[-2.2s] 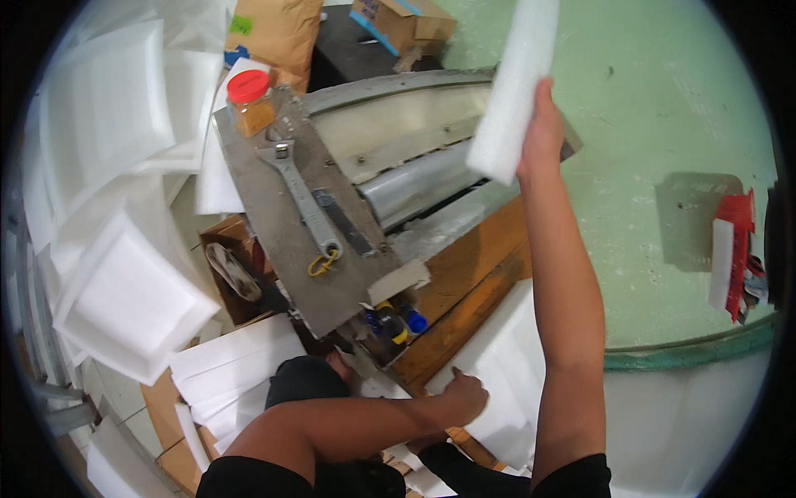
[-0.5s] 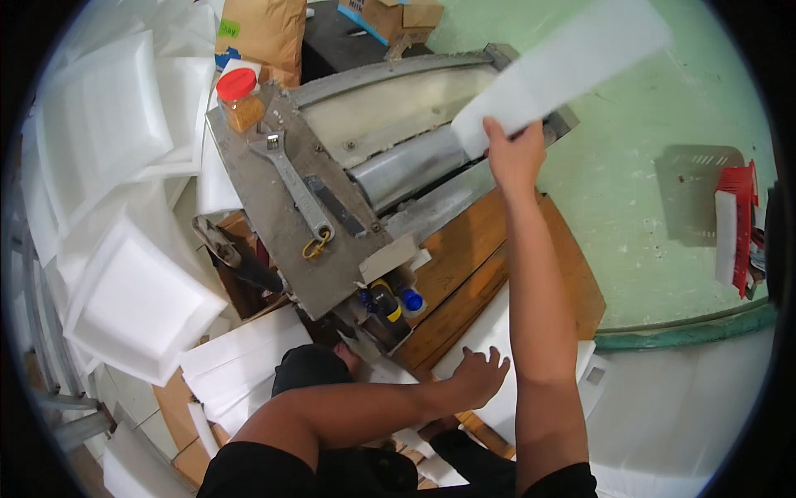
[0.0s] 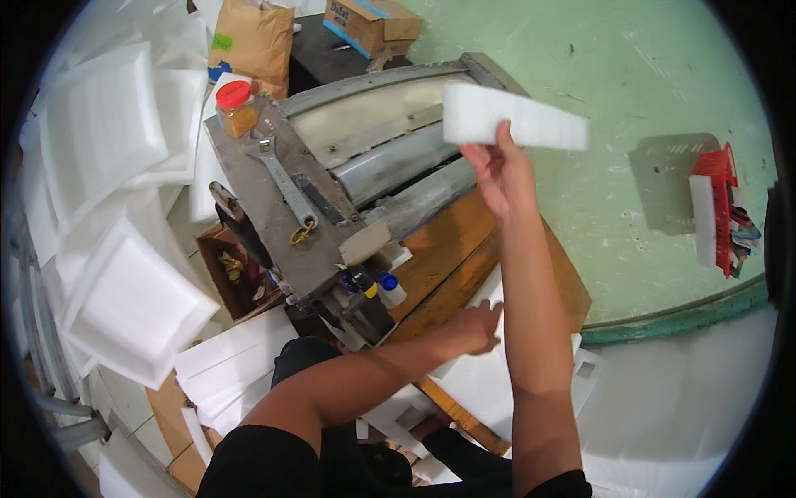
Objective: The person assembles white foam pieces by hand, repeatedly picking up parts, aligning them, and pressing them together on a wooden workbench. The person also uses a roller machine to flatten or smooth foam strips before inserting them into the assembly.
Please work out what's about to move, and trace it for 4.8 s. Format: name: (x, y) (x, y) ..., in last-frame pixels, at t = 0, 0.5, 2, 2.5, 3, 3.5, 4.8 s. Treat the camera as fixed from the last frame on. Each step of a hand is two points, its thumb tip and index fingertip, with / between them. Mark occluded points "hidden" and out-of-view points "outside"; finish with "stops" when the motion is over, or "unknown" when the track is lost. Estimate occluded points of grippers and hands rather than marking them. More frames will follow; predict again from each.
white foam strip: (515, 121) (519, 301) (525, 72) (517, 78) (597, 299) (495, 388) (472, 378)
left hand: (495, 341)/(499, 308) (479, 226)/(510, 238) (473, 252)/(475, 247) (507, 315)/(498, 283) (439, 366)/(443, 328) (453, 317)/(446, 310) (457, 309)/(440, 317)
right hand: (501, 120)/(485, 116) (527, 356)/(513, 349) (464, 125)/(482, 118) (436, 96)/(445, 97) (587, 323)/(571, 305) (503, 438)/(519, 415) (497, 422)/(500, 400)

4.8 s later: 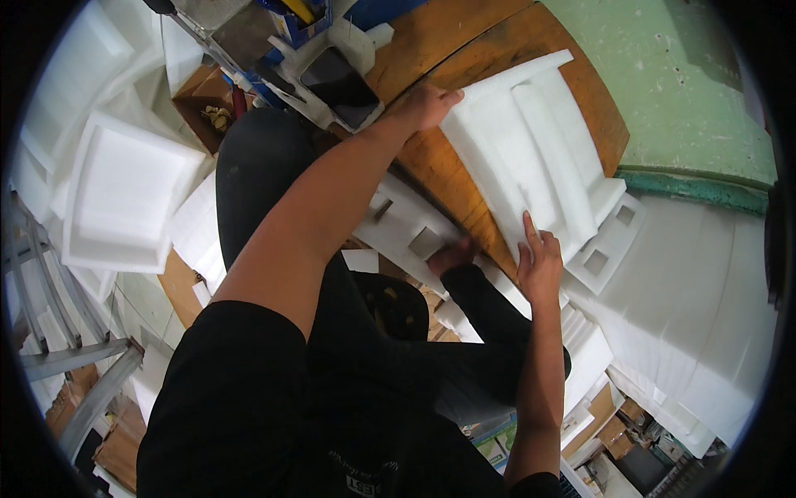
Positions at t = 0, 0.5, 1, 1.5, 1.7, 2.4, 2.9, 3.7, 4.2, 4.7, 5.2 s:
white foam tray assembly: (537, 162) (530, 153) (528, 151) (524, 152) (522, 152) (523, 153) (522, 160) (563, 182) (562, 199) stops
left hand: (463, 93)/(446, 109) (479, 124)/(458, 95) (478, 121)/(453, 93) (477, 119)/(455, 91) (473, 117)/(454, 90) (476, 112)/(453, 87) (478, 112)/(452, 86) (514, 240)/(533, 243) (512, 227)/(530, 235) stops
right hand: (525, 247)/(527, 213) (526, 236)/(525, 199) (527, 231)/(524, 196) (526, 227)/(520, 193) (527, 226)/(520, 193) (524, 227)/(516, 195) (520, 225)/(516, 195) (530, 265)/(551, 246) (537, 257)/(546, 241) (536, 256)/(545, 240) (524, 257)/(544, 240)

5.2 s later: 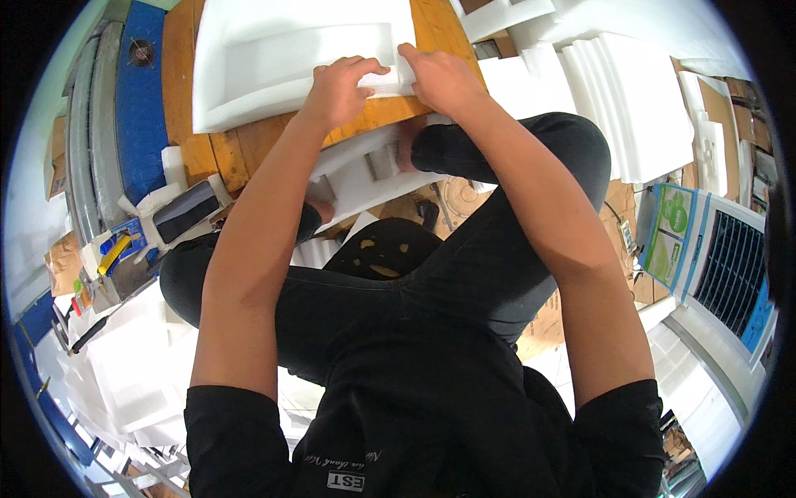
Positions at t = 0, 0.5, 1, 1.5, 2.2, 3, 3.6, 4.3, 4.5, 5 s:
white foam tray assembly: (305, 37) (298, 47) (298, 54) (307, 73) (280, 54) (311, 42) (278, 40) (285, 40) stops
left hand: (368, 88)/(383, 66) (383, 89)/(382, 67) (386, 92)/(377, 75) (381, 95)/(381, 80) (351, 43)/(331, 19) (243, 94)/(206, 107) (239, 94)/(216, 108) (238, 94)/(221, 101) (236, 93)/(222, 98) (243, 89)/(224, 94)
right hand: (418, 83)/(407, 51) (416, 81)/(407, 52) (454, 23)/(428, 25) (440, 27)/(416, 28) (404, 15)/(411, 6) (357, 89)/(360, 68) (301, 98)/(310, 76) (297, 101)/(304, 79) (299, 99)/(306, 78) (265, 74)/(277, 50)

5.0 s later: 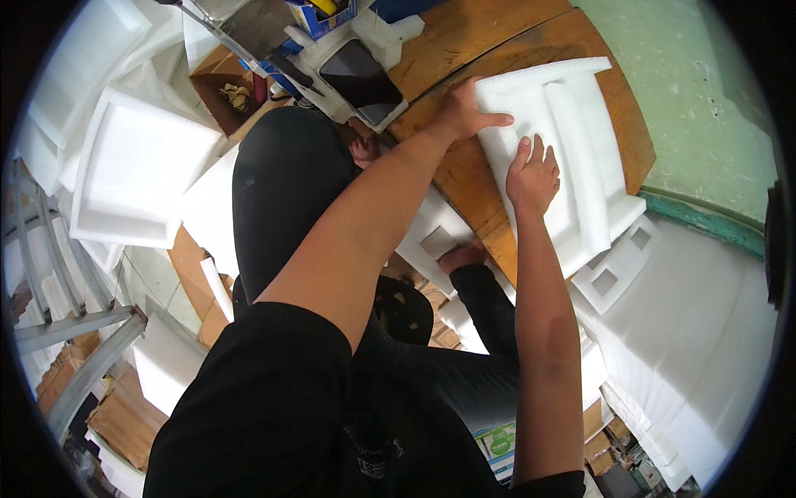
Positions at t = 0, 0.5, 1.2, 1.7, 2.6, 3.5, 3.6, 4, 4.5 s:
white foam strip: (504, 168) (502, 159) (504, 164) (501, 163) (511, 176) (514, 184) (510, 181) (505, 178) (498, 172)
left hand: (511, 123)/(489, 85) (513, 123)/(490, 83) (514, 135)/(495, 80) (510, 128)/(480, 63) (508, 130)/(485, 75) (504, 127)/(487, 73) (504, 127)/(492, 75) (487, 114)/(474, 77) (477, 102)/(468, 67)
right hand: (524, 141)/(540, 138) (517, 140)/(533, 133) (518, 139)/(532, 134) (518, 137)/(526, 135) (540, 185)/(540, 191) (533, 198)/(542, 188) (532, 198)/(542, 187) (528, 193)/(538, 186) (526, 190)/(533, 182)

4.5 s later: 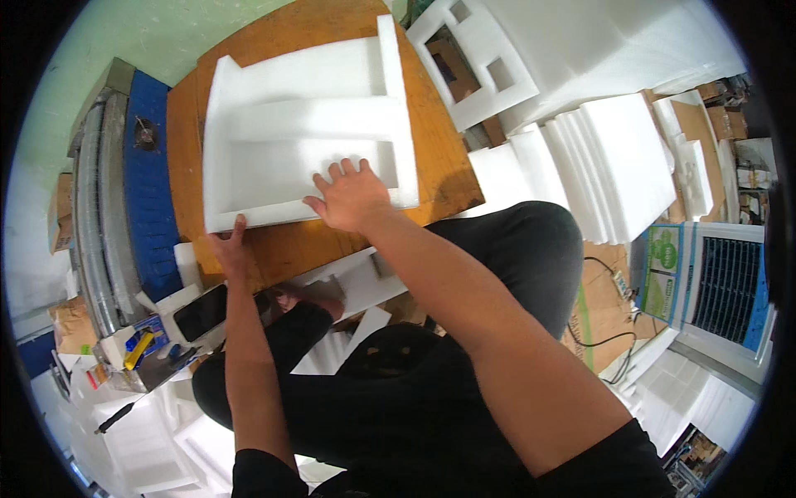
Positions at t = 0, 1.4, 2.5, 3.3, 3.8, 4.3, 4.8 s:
white foam strip: (305, 209) (316, 207) (313, 203) (308, 206) (313, 219) (451, 155) (438, 120)
white foam tray assembly: (311, 134) (305, 148) (302, 142) (308, 135) (298, 147) (358, 135) (337, 174)
left hand: (242, 216)/(218, 212) (267, 198)/(213, 194) (251, 204)/(220, 204) (251, 203)/(223, 201) (262, 231)/(230, 241) (393, 324)/(389, 309) (299, 314)/(292, 292)
right hand: (310, 199)/(320, 175) (331, 186)/(331, 164) (428, 126)/(438, 118) (378, 198)/(420, 179) (378, 191)/(419, 152) (332, 239)/(330, 208) (438, 221)/(405, 210)

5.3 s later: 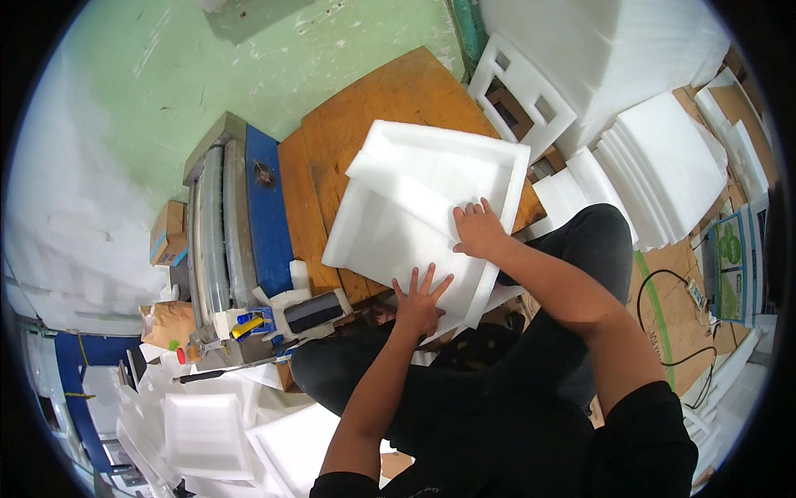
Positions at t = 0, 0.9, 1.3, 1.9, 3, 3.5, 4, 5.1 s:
white foam strip: (450, 139) (349, 137) (308, 171) hidden hidden hidden hidden hidden
white foam strip: (417, 199) (394, 207) (321, 217) (240, 203) (168, 207) (263, 186) (214, 225) (198, 140)
white foam tray assembly: (425, 224) (401, 195) (379, 199) (380, 208) (392, 211) (390, 200) (387, 199) (382, 205)
left hand: (436, 318)/(448, 278) (415, 280)/(407, 256) (436, 287)/(428, 278) (419, 270)/(414, 260) (446, 268)/(440, 254) (447, 268)/(442, 256) (438, 269)/(439, 255) (434, 265)/(424, 251)
right hand: (461, 246)/(462, 213) (430, 258)/(422, 211) (359, 235)/(324, 214) (251, 219)/(224, 217) (178, 235)/(165, 218) (268, 196)/(241, 194) (213, 232)/(193, 233) (200, 223)/(199, 200)

